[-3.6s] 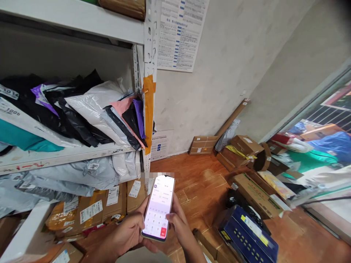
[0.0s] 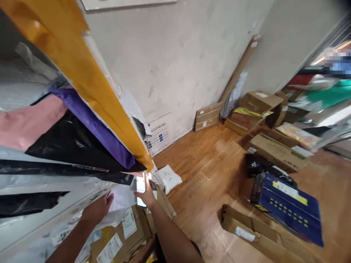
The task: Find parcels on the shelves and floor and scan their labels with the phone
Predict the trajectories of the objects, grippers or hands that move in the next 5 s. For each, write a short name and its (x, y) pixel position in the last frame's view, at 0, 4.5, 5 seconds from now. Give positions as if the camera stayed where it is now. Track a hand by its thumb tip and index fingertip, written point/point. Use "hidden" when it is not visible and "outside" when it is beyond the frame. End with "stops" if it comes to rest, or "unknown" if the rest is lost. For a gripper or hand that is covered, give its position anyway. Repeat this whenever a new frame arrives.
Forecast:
smartphone: (141, 188) (156, 201) (158, 201)
white plastic mailer bag: (120, 202) (125, 193) (124, 193)
left hand: (112, 193)/(113, 191) (112, 199)/(103, 184) (111, 200)/(103, 184)
right hand: (132, 191)/(140, 174) (163, 199)/(153, 192) (166, 200)/(152, 193)

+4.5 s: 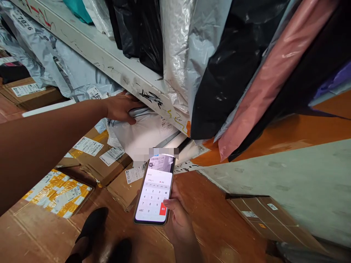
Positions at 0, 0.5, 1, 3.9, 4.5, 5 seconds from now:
smartphone: (155, 188) (154, 190) (153, 193) (134, 150) (145, 146) (146, 146)
white plastic mailer bag: (141, 134) (141, 135) (142, 135) hidden (128, 131) (127, 131)
right hand: (164, 202)/(164, 175) (162, 208)/(161, 173) (157, 225)/(160, 177) (143, 152)/(140, 149) (157, 149)/(152, 146) (159, 150)/(153, 147)

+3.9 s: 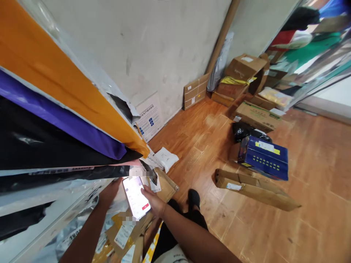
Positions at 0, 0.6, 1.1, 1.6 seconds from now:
smartphone: (136, 196) (134, 187) stops
right hand: (138, 189)/(136, 190) (138, 178)/(135, 181) stops

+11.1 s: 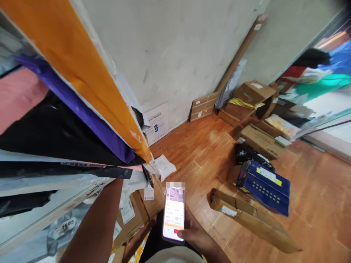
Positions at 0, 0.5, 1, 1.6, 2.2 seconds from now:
smartphone: (174, 213) (176, 218) (161, 212) (143, 189) (145, 188)
black padded mailer with label: hidden hidden (138, 179) (129, 187) (130, 187)
right hand: (178, 235)/(174, 202) (183, 236)/(175, 205) (169, 198)/(155, 200) (150, 173)/(139, 176) (152, 173)/(139, 177)

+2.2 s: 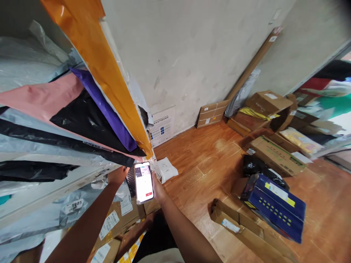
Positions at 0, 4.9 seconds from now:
smartphone: (144, 182) outside
right hand: (152, 169)/(140, 171) outside

